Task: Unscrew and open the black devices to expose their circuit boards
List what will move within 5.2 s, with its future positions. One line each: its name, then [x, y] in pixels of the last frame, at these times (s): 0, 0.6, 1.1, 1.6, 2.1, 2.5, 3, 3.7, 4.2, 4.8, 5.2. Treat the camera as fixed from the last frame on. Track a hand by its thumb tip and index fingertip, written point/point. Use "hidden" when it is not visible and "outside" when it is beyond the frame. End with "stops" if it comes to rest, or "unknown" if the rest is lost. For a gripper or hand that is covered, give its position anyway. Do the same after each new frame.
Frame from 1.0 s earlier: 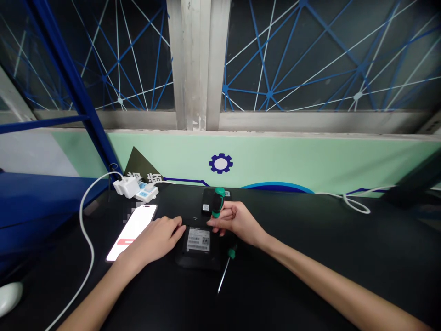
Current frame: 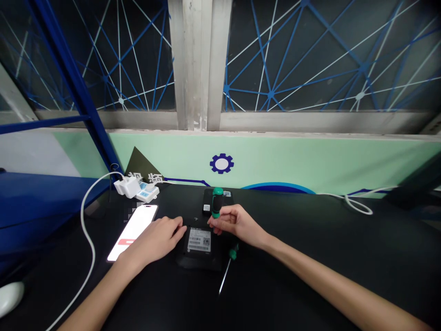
green and black screwdriver: [216, 212] [215, 212] [216, 214] [215, 212] [217, 212] [221, 209] [227, 214] [226, 214] stops
left hand: [186, 225]/[178, 236] [185, 225]/[177, 235] [186, 224]/[178, 236] [186, 225]/[178, 235] [186, 225]/[178, 236] [186, 225]/[178, 236] [190, 228]/[177, 238] [193, 233]/[175, 240] stops
right hand: [210, 225]/[214, 227] [210, 224]/[215, 225] [210, 229]/[214, 228] [210, 228]/[217, 225] [213, 226]/[216, 226] [216, 218]/[216, 219] [222, 205]/[214, 216] [216, 210]/[215, 219] [219, 207]/[216, 218] [217, 210]/[215, 220] [215, 213]/[214, 222]

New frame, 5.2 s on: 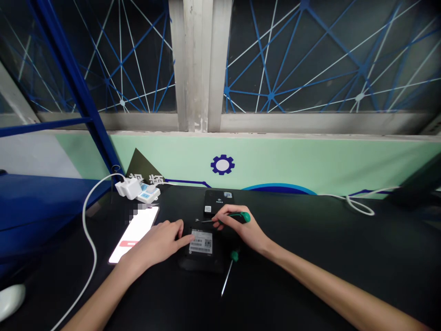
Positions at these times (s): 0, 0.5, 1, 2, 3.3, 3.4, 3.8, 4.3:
green and black screwdriver: [227, 219] [231, 215] [235, 215] [224, 242] stops
green and black screwdriver: [235, 255] [235, 255] [235, 255] [235, 255] [234, 256] [234, 255] [235, 242] [233, 212]
black device cover with white label: [201, 246] [198, 250] [187, 250] [192, 245] stops
left hand: [194, 234]/[177, 242] [192, 237]/[178, 238] [190, 225]/[190, 226] [189, 220]/[187, 224] [189, 220]/[187, 224] [189, 220]/[187, 224] [190, 220]/[188, 223] [192, 222]/[189, 223]
right hand: [216, 215]/[216, 223] [227, 201]/[226, 216] [227, 201]/[235, 211] [217, 225]/[222, 225] [234, 253]/[247, 232] [234, 253]/[246, 233] [238, 233]/[246, 219] [240, 197]/[245, 191]

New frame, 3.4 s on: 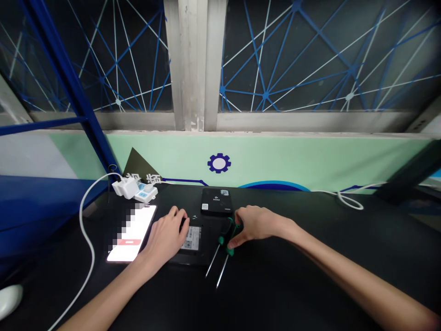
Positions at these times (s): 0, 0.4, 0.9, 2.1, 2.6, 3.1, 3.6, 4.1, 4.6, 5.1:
green and black screwdriver: [230, 250] [231, 237] [229, 208] [220, 199] [215, 196] [207, 195] [208, 196] [210, 192] [211, 194] [208, 197]
left hand: [186, 218]/[185, 222] [187, 218]/[185, 221] [189, 220]/[186, 221] [190, 220]/[188, 221] [189, 220]/[188, 219] [188, 220]/[189, 220] [193, 226]/[193, 222] [191, 222]/[191, 217] stops
right hand: [230, 248]/[242, 229] [235, 229]/[242, 215] [236, 193]/[241, 188] [225, 189]/[238, 184] [213, 185]/[228, 177] [204, 184]/[211, 178] [203, 191]/[206, 174] [206, 185]/[213, 172] [205, 187]/[213, 177] [202, 193]/[209, 180]

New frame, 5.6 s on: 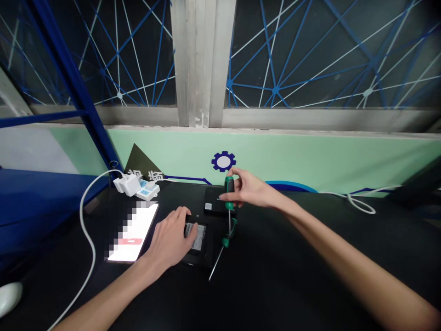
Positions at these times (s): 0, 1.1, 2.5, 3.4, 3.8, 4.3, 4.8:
green and black screwdriver: [229, 202] [241, 246] [234, 250] stops
black device cover with white label: [196, 240] [196, 240] [196, 240] [196, 237] [203, 223] [215, 206] [218, 204]
left hand: [193, 222]/[191, 219] [194, 221]/[190, 219] [183, 215]/[186, 216] [173, 218]/[178, 219] [174, 217]/[177, 219] [177, 220]/[177, 223] [177, 219]/[178, 223]
right hand: [219, 201]/[227, 182] [247, 249]/[242, 220] [231, 235]/[234, 219] [210, 270]/[201, 228] [219, 255]/[223, 226] [222, 223]/[231, 209] [224, 221]/[230, 206]

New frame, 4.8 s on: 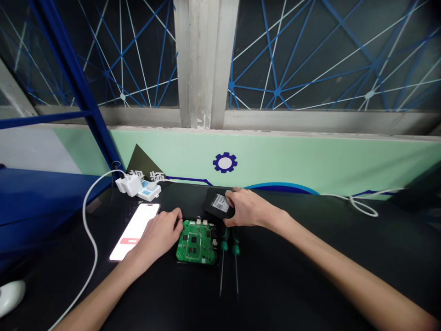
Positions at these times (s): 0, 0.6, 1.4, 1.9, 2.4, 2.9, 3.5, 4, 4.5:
green circuit board: [197, 243] [197, 243] [194, 242] [193, 241] [196, 233] [210, 225] [212, 225] [207, 231] [199, 236]
left hand: [178, 220]/[179, 224] [176, 222]/[175, 227] [177, 226]/[176, 232] [178, 224]/[173, 237] [177, 228]/[172, 238] [178, 226]/[171, 236] stops
right hand: [226, 222]/[231, 207] [219, 229]/[218, 227] [212, 234]/[212, 229] [213, 235]/[214, 234] [209, 230]/[210, 229] [217, 222]/[219, 224] [216, 222]/[219, 224] [214, 228]/[216, 229] [212, 233]/[212, 232]

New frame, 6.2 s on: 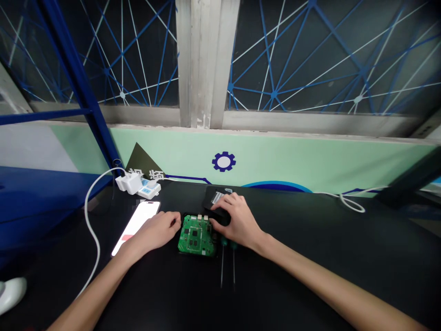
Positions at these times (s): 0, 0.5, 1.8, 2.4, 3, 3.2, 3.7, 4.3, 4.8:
black device cover with white label: [218, 200] [219, 201] [199, 233] [197, 234] [197, 233] [197, 233] [198, 234] stops
left hand: [179, 221]/[175, 230] [180, 221]/[174, 230] [178, 219]/[174, 229] [179, 216]/[177, 223] [187, 216]/[186, 215] [187, 216]/[186, 215] [188, 217]/[187, 210] [188, 217]/[185, 215] [186, 219]/[183, 220]
right hand: [212, 219]/[213, 212] [217, 214]/[221, 191] [202, 260]/[212, 238] [199, 263]/[210, 241] [208, 260]/[211, 237] [208, 260]/[212, 237] [208, 260]/[215, 239] [207, 265]/[220, 243] [218, 225]/[223, 218]

